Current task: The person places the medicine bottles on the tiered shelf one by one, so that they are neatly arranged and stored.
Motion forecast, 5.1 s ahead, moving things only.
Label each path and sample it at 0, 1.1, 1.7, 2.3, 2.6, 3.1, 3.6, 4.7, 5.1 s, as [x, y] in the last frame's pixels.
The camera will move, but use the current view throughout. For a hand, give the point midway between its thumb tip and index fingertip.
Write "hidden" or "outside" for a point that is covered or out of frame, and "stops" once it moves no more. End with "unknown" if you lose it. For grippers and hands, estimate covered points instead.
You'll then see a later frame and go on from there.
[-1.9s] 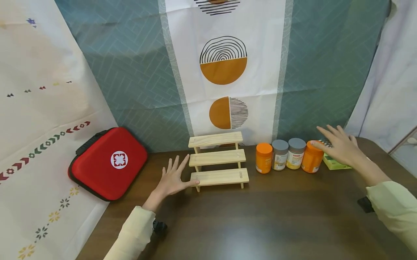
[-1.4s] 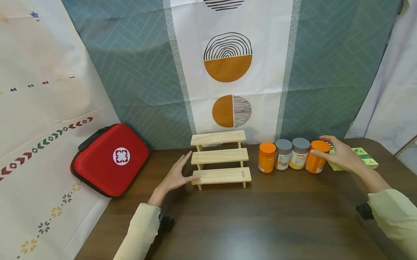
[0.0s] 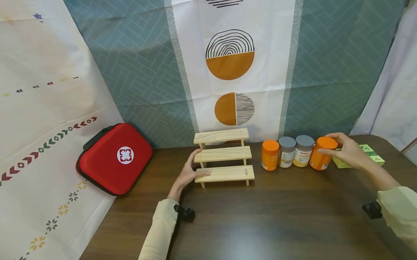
tall orange bottle: [323, 153] [334, 126] [305, 110] [267, 107] [245, 108] [216, 118] [208, 125] stops
right hand: [322, 143] [332, 116] [305, 98] [263, 95] [240, 98] [210, 108] [201, 115] [203, 113] [216, 108]

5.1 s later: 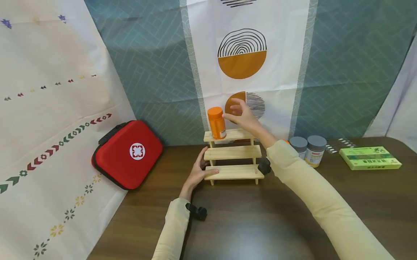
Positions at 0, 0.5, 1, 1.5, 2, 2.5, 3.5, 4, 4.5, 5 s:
gray-capped bottle with white and yellow label: [315, 151] [315, 151] [315, 151] [315, 151] [315, 151] [315, 151] [310, 152] [309, 152] [314, 145] [316, 134]
right hand: [226, 107] [247, 110] [273, 116] [299, 121] [312, 131] [313, 137] [312, 142] [313, 142] [321, 135] [323, 122]

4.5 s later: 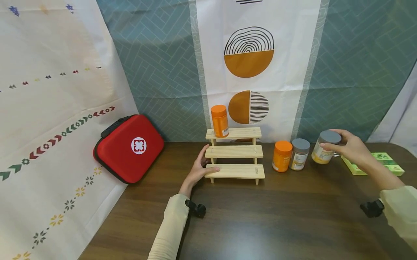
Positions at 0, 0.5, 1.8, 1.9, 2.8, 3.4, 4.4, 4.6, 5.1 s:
gray-capped bottle with white and yellow label: [325, 147] [329, 136] [281, 113] [275, 114] [244, 120] stops
right hand: [325, 138] [328, 125] [276, 101] [269, 102] [238, 110] [238, 109] [239, 108] [242, 107] [255, 109]

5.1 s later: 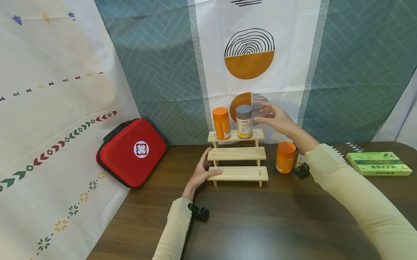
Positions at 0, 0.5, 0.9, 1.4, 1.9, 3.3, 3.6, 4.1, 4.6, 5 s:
gray-capped bottle with white label: [300, 160] [300, 160] [300, 160] [300, 160] [303, 155] [306, 148] [309, 137] [304, 121] [294, 113] [278, 112]
right hand: [257, 111] [280, 116] [295, 126] [302, 137] [300, 144] [305, 137] [308, 125] [305, 109] [294, 100] [279, 100]

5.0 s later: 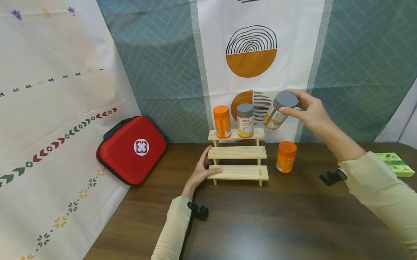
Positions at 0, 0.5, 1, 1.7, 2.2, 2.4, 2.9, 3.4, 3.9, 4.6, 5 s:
gray-capped bottle with white label: [280, 110] [259, 124] [232, 137] [226, 140] stops
right hand: [281, 99] [256, 113] [230, 126] [223, 130] [221, 130] [220, 131] [221, 131] [224, 133] [238, 133] [276, 130] [287, 135]

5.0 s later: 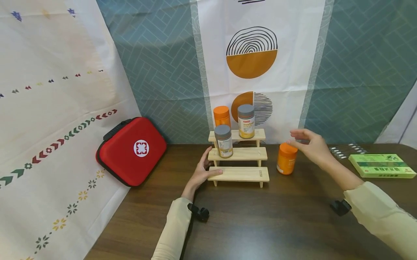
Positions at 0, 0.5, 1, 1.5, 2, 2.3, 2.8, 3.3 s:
short orange bottle: [287, 159] [287, 159] [287, 158] [287, 158] [289, 149] [287, 138] [267, 136] [250, 142]
right hand: [288, 136] [286, 143] [285, 145] [285, 147] [288, 136] [287, 124] [267, 120] [251, 128]

